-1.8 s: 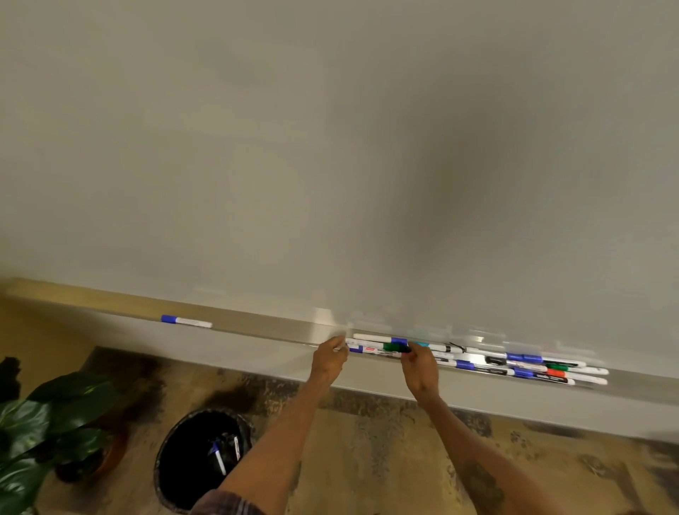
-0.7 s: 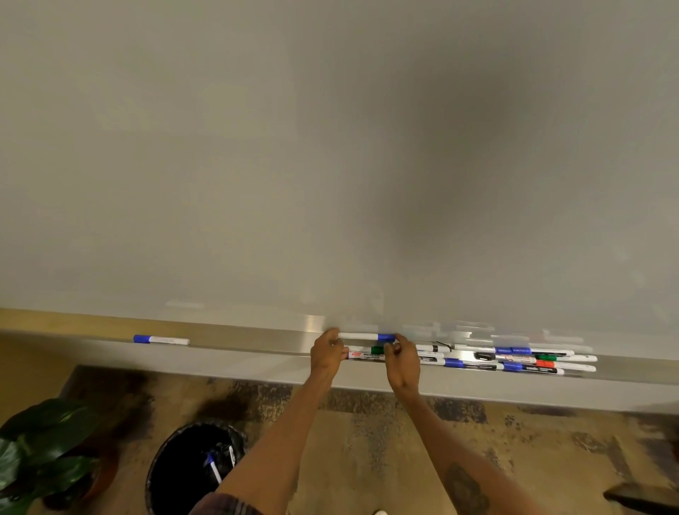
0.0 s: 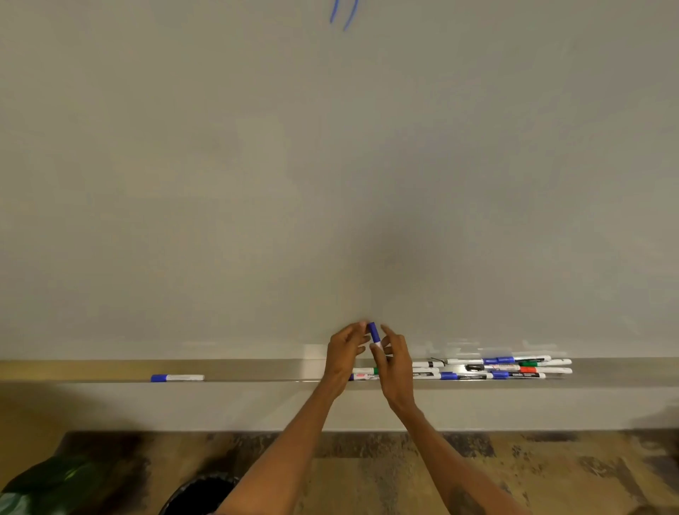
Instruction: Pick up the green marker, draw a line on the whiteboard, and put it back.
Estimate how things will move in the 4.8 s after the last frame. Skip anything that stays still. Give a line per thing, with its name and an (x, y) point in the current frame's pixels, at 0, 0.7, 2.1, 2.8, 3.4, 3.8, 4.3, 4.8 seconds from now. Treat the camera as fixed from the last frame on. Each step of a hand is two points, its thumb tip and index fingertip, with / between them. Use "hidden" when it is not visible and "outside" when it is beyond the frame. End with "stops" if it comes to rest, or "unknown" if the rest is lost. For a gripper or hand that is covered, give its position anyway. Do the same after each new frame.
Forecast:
white marker with blue cap: (377, 340) (346, 284) (438, 27) outside outside (395, 86) (335, 128) (271, 175)
left hand: (364, 327)/(369, 327) (332, 261)/(346, 258) outside outside outside outside (211, 56)/(214, 40) (198, 144)/(203, 131)
right hand: (376, 344)/(381, 329) (339, 280)/(344, 272) outside outside outside (381, 70)/(381, 45) (324, 120)/(308, 105) (254, 167)/(248, 153)

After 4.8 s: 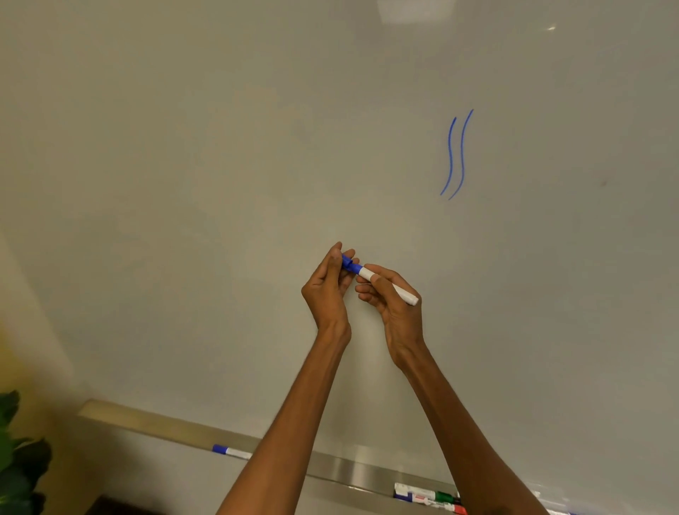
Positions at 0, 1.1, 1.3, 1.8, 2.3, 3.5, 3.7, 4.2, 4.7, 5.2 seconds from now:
white marker with blue cap: (383, 284) (300, 329) (267, 348) (230, 468) outside hidden hidden outside stops
left hand: (337, 258)/(339, 248) (250, 320)/(253, 311) (222, 345)/(224, 338) (177, 455)/(184, 450) outside outside outside (389, 503)/(387, 496) (403, 504)/(395, 484) (401, 502)/(391, 483)
right hand: (373, 277)/(369, 267) (278, 329)/(271, 326) (265, 355)/(259, 353) (205, 476)/(203, 473) outside outside outside (448, 514)/(449, 503) outside/(452, 500) (444, 512)/(445, 494)

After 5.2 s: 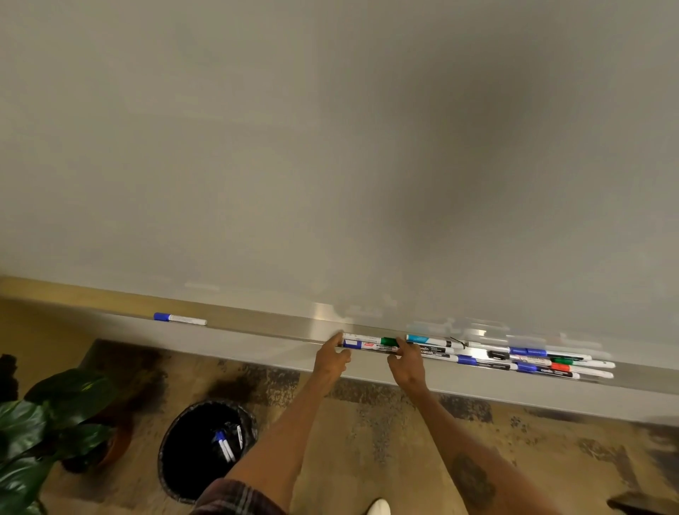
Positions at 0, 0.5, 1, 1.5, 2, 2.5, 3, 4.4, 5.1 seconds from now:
white marker with green cap: (370, 339) (361, 334) (382, 331) (348, 297) (332, 246) outside hidden hidden outside
left hand: (349, 352)/(342, 335) (335, 332)/(333, 326) (356, 347)/(364, 352) (341, 276)/(349, 269) (293, 186)/(318, 186) outside unknown
right hand: (390, 357)/(395, 341) (383, 347)/(385, 335) (385, 319)/(401, 305) (345, 296)/(345, 280) (319, 227)/(320, 228) outside unknown

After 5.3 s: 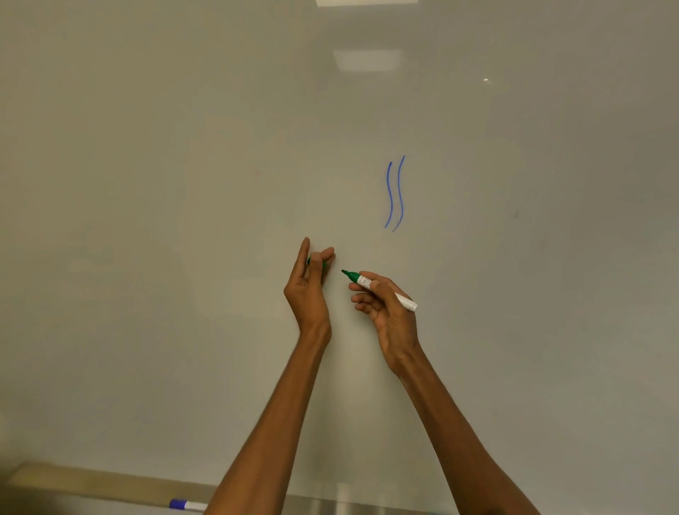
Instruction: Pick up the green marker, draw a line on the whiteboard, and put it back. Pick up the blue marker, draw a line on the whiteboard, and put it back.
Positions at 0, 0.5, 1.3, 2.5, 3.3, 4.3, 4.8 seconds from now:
white marker with green cap: (381, 290) (335, 319) (278, 365) outside outside stops
left hand: (315, 258)/(310, 247) (284, 299)/(289, 290) (216, 358)/(226, 349) outside outside outside outside
right hand: (371, 285)/(360, 277) (320, 317)/(315, 311) (240, 368)/(236, 365) outside outside outside outside

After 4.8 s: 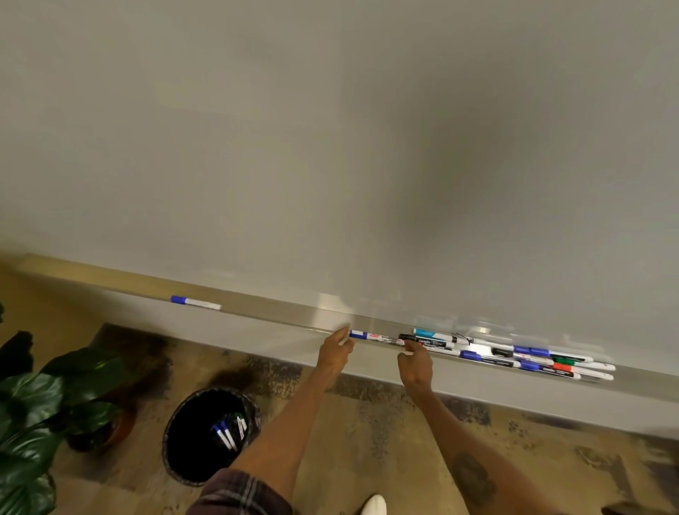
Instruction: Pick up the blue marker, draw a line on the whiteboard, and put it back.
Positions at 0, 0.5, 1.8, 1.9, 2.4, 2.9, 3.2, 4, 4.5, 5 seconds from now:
blue marker with red-printed label: (376, 338) (374, 337) (341, 311) (344, 317) (374, 195) outside outside outside outside outside
left hand: (352, 341)/(349, 330) (349, 329)/(346, 323) (327, 291)/(337, 291) (318, 276)/(328, 279) (324, 176)/(326, 162) outside outside outside outside outside
right hand: (403, 355)/(404, 341) (382, 342)/(381, 332) (337, 314)/(343, 314) (334, 314)/(342, 315) (372, 192)/(385, 161) outside outside outside unknown

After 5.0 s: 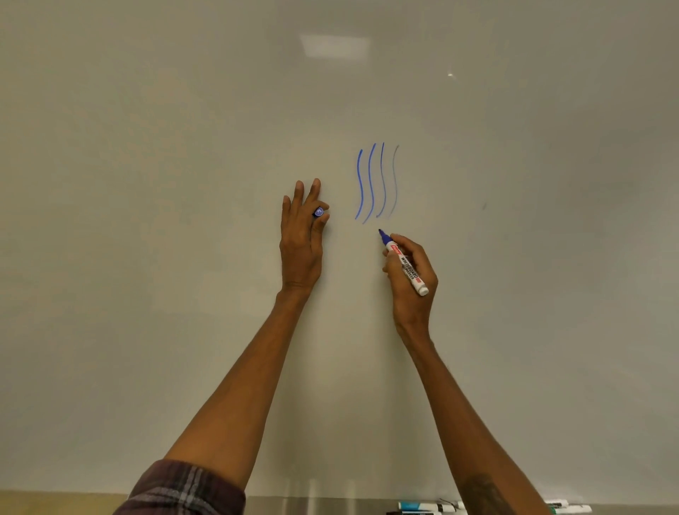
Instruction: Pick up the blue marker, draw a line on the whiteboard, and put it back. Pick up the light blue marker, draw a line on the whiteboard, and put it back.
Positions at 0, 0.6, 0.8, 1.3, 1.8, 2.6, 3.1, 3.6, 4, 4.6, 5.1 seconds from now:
blue marker with red-printed label: (405, 264) (328, 314) (316, 322) (279, 343) (226, 381) (160, 473) (162, 495) (156, 509) (162, 509) stops
left hand: (322, 214)/(321, 196) (265, 279)/(268, 267) (258, 295)/(265, 284) (236, 322)/(247, 312) (180, 369)/(191, 361) (124, 470)/(133, 467) outside outside outside (310, 504)/(314, 503) (386, 510)/(382, 498)
right hand: (389, 255)/(391, 242) (318, 308)/(310, 300) (306, 318)/(298, 309) (268, 341)/(266, 333) (223, 388)/(225, 378) (179, 477)/(177, 470) (177, 500)/(178, 491) outside/(172, 502) (210, 503)/(207, 494) (343, 501)/(339, 489) outside/(456, 512)

